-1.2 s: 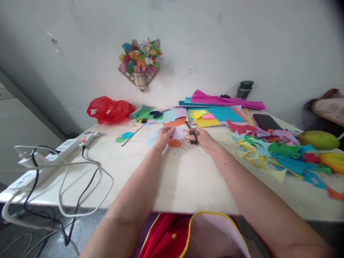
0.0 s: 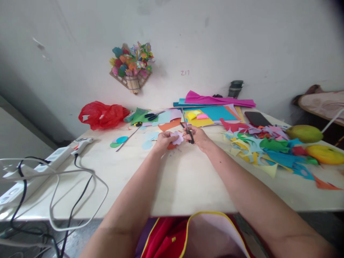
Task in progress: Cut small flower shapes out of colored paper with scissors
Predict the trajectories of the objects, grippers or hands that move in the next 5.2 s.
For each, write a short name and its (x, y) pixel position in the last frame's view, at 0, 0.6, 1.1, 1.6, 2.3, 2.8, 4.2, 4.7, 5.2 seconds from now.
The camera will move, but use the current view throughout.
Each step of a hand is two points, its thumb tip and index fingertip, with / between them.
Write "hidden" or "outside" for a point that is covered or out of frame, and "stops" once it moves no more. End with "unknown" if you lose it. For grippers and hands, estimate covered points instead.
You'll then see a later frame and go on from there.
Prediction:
black-handled scissors: (188, 128) (187, 128) (187, 128) (190, 127) (188, 127) (188, 129) (184, 139) stops
right hand: (181, 137)/(184, 131) (181, 137)/(184, 131) (182, 137)/(184, 130) (183, 133)/(187, 128) (182, 135)/(184, 128) (182, 136)/(184, 131) (180, 146)/(180, 143) stops

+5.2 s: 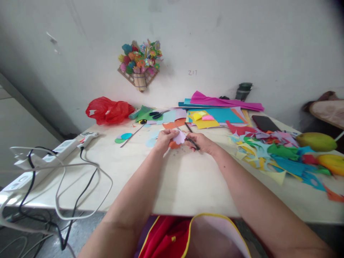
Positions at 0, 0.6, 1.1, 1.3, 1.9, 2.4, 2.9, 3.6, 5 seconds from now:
black-handled scissors: (188, 139) (187, 139) (187, 138) (187, 138) (192, 134) (195, 128) (194, 130) (193, 132) (187, 137)
lavender paper flower: (180, 138) (179, 137) (178, 137) (177, 137) (177, 137) (183, 140) (182, 136) (178, 131) (174, 129)
left hand: (180, 131)/(177, 134) (179, 131)/(176, 134) (179, 131)/(175, 134) (178, 131)/(174, 134) (180, 133)/(177, 135) (185, 138)/(184, 132) (187, 141)/(185, 136) (181, 132)/(178, 131) (177, 129)/(176, 129)
right hand: (182, 145)/(185, 143) (182, 144)/(184, 142) (182, 144)/(185, 143) (182, 144)/(185, 143) (185, 140)/(188, 136) (187, 137)/(191, 131) (188, 138)/(190, 131) (187, 138)/(189, 133) (180, 139)/(184, 142)

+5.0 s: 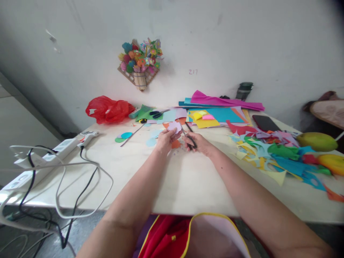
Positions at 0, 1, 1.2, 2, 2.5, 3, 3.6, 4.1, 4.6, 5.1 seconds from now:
black-handled scissors: (188, 136) (197, 126) (197, 127) (191, 133) (189, 136) stops
lavender paper flower: (175, 128) (183, 132) (185, 138) (180, 132) stops
left hand: (177, 129)/(176, 128) (185, 135)/(183, 133) (187, 138)/(183, 139) (182, 132)/(181, 133) (183, 132)/(180, 133) (183, 132)/(182, 134) (184, 131)/(183, 134) (182, 131)/(181, 133) (181, 130)/(180, 133) (180, 130)/(178, 132)
right hand: (180, 138)/(184, 141) (188, 132)/(193, 127) (188, 132)/(193, 127) (185, 137)/(187, 139) (183, 141)/(187, 141) stops

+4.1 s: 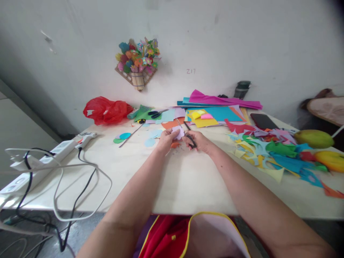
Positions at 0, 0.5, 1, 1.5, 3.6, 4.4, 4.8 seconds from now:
black-handled scissors: (186, 135) (186, 135) (186, 135) (187, 136) (194, 126) (189, 136) (189, 137)
lavender paper flower: (178, 132) (177, 133) (176, 132) (175, 132) (184, 140) (181, 136) (180, 136)
right hand: (180, 140)/(183, 139) (180, 140)/(183, 139) (180, 140)/(183, 140) (181, 140)/(185, 140) (186, 132)/(189, 129) (184, 141)/(185, 141) (184, 142)/(185, 142)

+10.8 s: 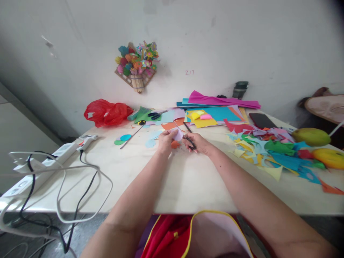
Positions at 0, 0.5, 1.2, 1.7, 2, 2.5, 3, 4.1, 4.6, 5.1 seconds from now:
black-handled scissors: (185, 138) (184, 138) (184, 137) (184, 138) (184, 138) (195, 128) stops
lavender paper flower: (177, 134) (177, 134) (175, 134) (174, 134) (174, 134) (180, 136) (183, 138) (183, 136) (182, 136) (184, 142)
left hand: (178, 130)/(174, 134) (178, 130)/(173, 134) (176, 129)/(172, 133) (175, 129)/(172, 132) (174, 129)/(171, 132) (180, 133)/(179, 135) (185, 135)/(183, 138) (183, 137)/(180, 139) (182, 137)/(180, 139) (184, 141)/(182, 142)
right hand: (180, 142)/(183, 142) (179, 143)/(182, 141) (178, 143)/(182, 142) (177, 143)/(182, 142) (177, 144)/(182, 142) (187, 134)/(190, 130) (186, 137)/(190, 131) (189, 134)/(191, 129) stops

